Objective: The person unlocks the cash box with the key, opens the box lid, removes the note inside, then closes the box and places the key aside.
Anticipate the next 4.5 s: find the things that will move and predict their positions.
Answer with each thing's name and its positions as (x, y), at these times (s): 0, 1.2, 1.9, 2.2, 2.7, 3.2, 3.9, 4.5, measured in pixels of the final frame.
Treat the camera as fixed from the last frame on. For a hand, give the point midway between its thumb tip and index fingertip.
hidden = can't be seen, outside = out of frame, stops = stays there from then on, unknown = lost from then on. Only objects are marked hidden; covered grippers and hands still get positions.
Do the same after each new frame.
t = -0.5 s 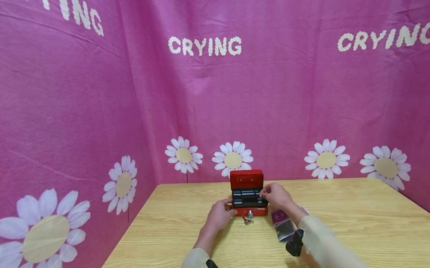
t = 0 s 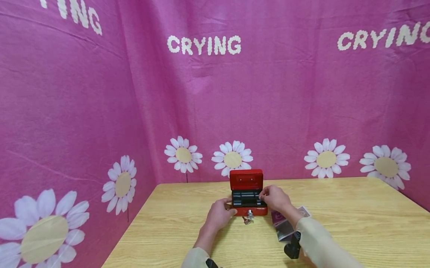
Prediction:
left hand: (237, 202) (234, 182) (238, 180) (238, 182) (236, 189) (237, 191) stops
right hand: (262, 195) (266, 179) (262, 177) (264, 179) (264, 183) (265, 188) (266, 191) (267, 197)

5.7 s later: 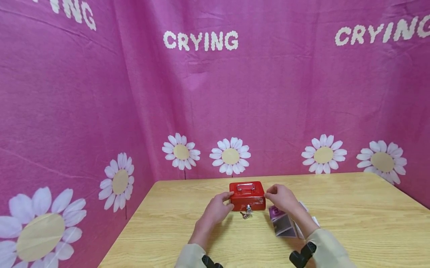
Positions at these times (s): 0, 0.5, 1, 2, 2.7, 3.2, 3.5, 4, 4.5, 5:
right hand: (266, 193) (255, 199) (253, 206) (250, 208) stops

